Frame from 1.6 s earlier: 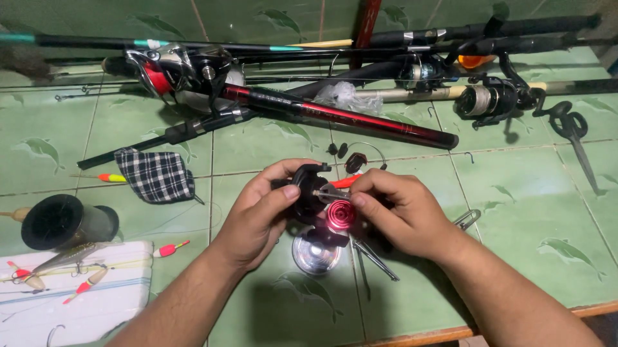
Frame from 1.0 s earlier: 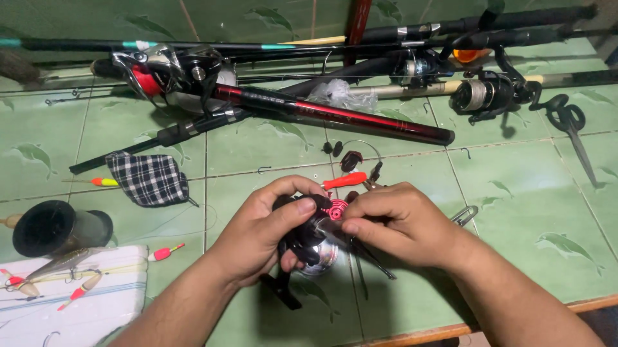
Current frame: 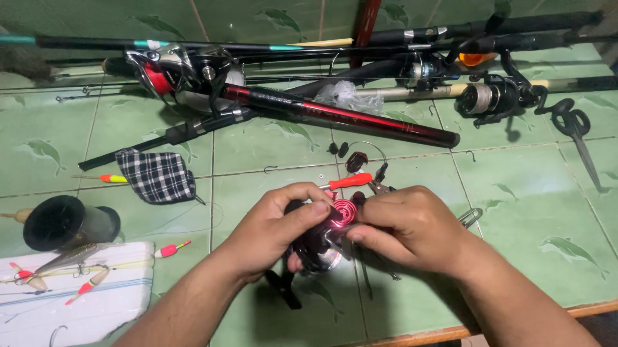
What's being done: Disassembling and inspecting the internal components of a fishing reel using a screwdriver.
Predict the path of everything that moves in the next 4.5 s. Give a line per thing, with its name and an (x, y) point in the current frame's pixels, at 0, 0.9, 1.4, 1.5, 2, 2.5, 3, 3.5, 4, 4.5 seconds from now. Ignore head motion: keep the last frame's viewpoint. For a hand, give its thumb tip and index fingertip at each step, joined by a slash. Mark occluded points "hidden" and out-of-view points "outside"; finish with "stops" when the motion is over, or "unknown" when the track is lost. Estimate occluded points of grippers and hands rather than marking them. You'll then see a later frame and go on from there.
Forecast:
black fishing reel body: (299, 243) (299, 215) (304, 230) (302, 230) (292, 214) (272, 217) (265, 223) (266, 195) (262, 183) (287, 224)
black reel rotor: (315, 233) (310, 202) (314, 211) (314, 212) (313, 212) (306, 213) (302, 217) (296, 191) (294, 178) (301, 202)
small silver wrench: (343, 236) (339, 211) (341, 215) (340, 218) (340, 213) (332, 219) (331, 222) (331, 225) (374, 151) (339, 211)
left hand: (321, 203)/(329, 212) (304, 185)/(317, 175) (303, 186)/(318, 185) (306, 189)/(321, 188) (307, 198)/(313, 188) (307, 216)/(306, 191) (306, 224)/(299, 194) (314, 199)/(293, 178) (303, 190)/(286, 155) (288, 170)/(309, 164)
right hand: (349, 232)/(373, 239) (347, 207)/(352, 229) (343, 214)/(353, 237) (343, 218)/(354, 242) (343, 212)/(352, 237) (341, 227)/(332, 241) (340, 230)/(328, 244) (334, 248)/(314, 226) (388, 173)/(365, 165) (349, 209)/(345, 202)

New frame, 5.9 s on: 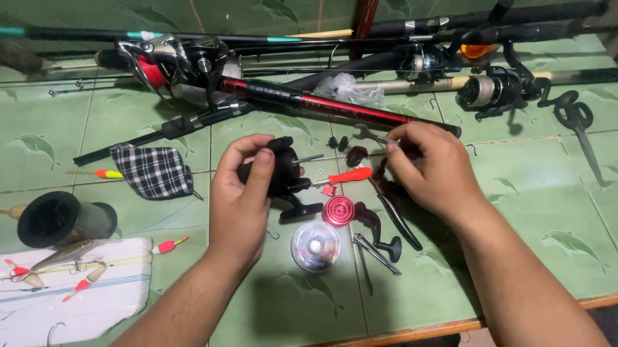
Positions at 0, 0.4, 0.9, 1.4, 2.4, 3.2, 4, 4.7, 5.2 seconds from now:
black fishing reel body: (257, 176) (270, 182) (288, 188) (297, 196) (291, 190) (291, 192) (292, 191) (293, 191) (280, 184)
black reel rotor: (284, 167) (298, 180) (321, 189) (330, 201) (325, 193) (328, 197) (327, 194) (328, 196) (314, 183)
small silver wrench: (383, 140) (387, 145) (402, 151) stops
small metal rotor nut: hidden hidden hidden hidden hidden hidden hidden (341, 194) (355, 179)
left hand: (272, 149)/(274, 138) (276, 153)/(289, 150) (309, 175)/(319, 162) (322, 185)/(325, 170) (314, 178)/(321, 165) (318, 182)/(321, 167) (317, 179)/(322, 166) (319, 181)/(322, 168) (303, 169)/(304, 156)
right hand: (391, 150)/(388, 141) (400, 149)/(402, 142) (350, 201)/(351, 184) (344, 197)/(345, 194) (351, 197)/(343, 179) (344, 201)/(344, 184) (341, 195)/(336, 185) (340, 198)/(340, 185) (352, 182)/(354, 177)

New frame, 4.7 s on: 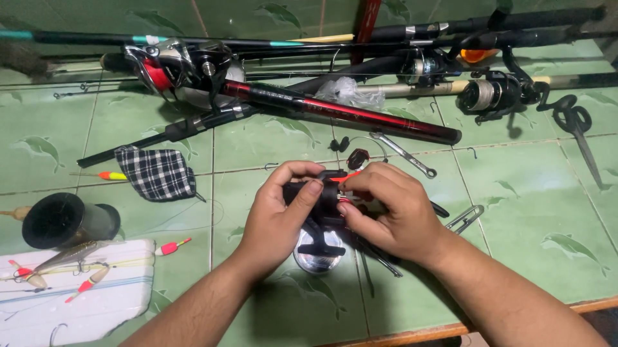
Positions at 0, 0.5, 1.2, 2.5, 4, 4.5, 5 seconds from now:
black fishing reel body: (294, 193) (280, 186) (268, 181) (272, 163) (273, 166) (276, 166) (294, 178)
black reel rotor: (328, 198) (314, 185) (293, 166) (352, 174) (337, 154) stops
small metal rotor nut: (341, 196) (355, 181) hidden (331, 169) stops
left hand: (319, 183)/(323, 170) (303, 171)/(305, 158) (275, 164)/(279, 153) (260, 143)/(274, 140) (260, 147)/(276, 146) (262, 148)/(278, 147) (289, 160)/(296, 150)
right hand: (340, 200)/(340, 188) (352, 184)/(354, 179) (345, 168)/(343, 163) (342, 188)/(346, 146) (334, 169)/(342, 149) (343, 166)/(343, 131) (333, 193)/(335, 169)

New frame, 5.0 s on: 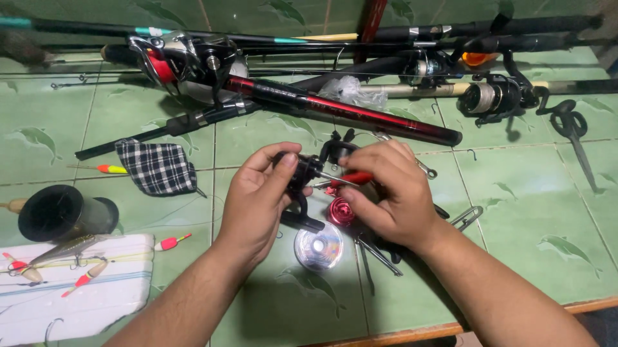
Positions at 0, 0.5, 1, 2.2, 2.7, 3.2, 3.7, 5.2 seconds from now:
black fishing reel body: (297, 173) (312, 177) (273, 153) (277, 156) (269, 157) (283, 162) (294, 168) (285, 190)
red-handled screwdriver: (350, 179) (350, 179) (350, 179) (350, 179) (350, 179) (354, 173) (364, 180) (358, 177)
left hand: (293, 155)/(300, 146) (339, 195)/(326, 148) (266, 152)/(271, 136) (270, 152)/(277, 140) (256, 147)/(267, 136) (286, 156)/(282, 139) (294, 161)/(296, 140) (314, 184)/(316, 177)
right hand: (338, 189)/(340, 166) (353, 179)/(349, 178) (429, 158)/(433, 157) (430, 187)/(439, 198) (376, 193)/(382, 185) (357, 180)/(361, 170) (361, 187)/(357, 177) (357, 189)/(352, 175)

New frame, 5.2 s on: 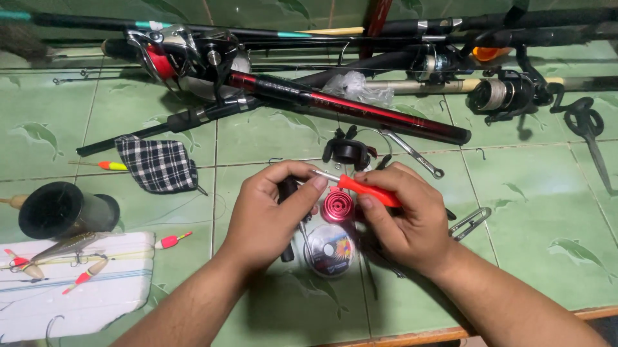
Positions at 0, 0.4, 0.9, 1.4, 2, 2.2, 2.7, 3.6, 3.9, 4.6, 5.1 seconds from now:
black fishing reel body: (288, 193) (287, 198) (278, 189) (290, 180) (290, 181) (291, 179) (298, 175) (296, 181) stops
red-handled screwdriver: (359, 187) (375, 167) (372, 177) (362, 196) (361, 196) (362, 193) (369, 172) (356, 194) (362, 191) (367, 184) (364, 182)
left hand: (317, 187)/(319, 179) (304, 198)/(301, 201) (269, 147)/(292, 161) (291, 160)/(305, 165) (294, 163)/(304, 167) (294, 166)/(304, 163) (304, 173)/(313, 153) (311, 179)/(305, 170) (305, 173)/(305, 172) (296, 163)/(307, 166) (293, 165)/(304, 165)
right hand: (360, 192)/(355, 178) (378, 173)/(371, 161) (376, 179)/(365, 167) (367, 198)/(352, 184) (366, 198)/(351, 186) (373, 200)/(357, 188) (382, 168)/(372, 167) (367, 183)/(365, 213) (361, 197)/(361, 209) (365, 199)/(373, 168) (383, 175)/(362, 167)

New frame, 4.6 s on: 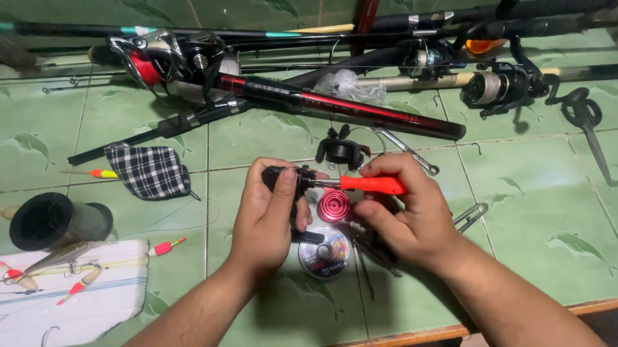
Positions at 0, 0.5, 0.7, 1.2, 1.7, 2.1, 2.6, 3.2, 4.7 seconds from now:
right hand: (357, 199)/(365, 167) (375, 173)/(355, 166) (353, 193)/(357, 165) (367, 177)/(361, 158) (349, 195)/(360, 160) (364, 181)/(358, 163) (358, 179)/(348, 178) (343, 184)/(348, 174) (355, 184)/(349, 194)

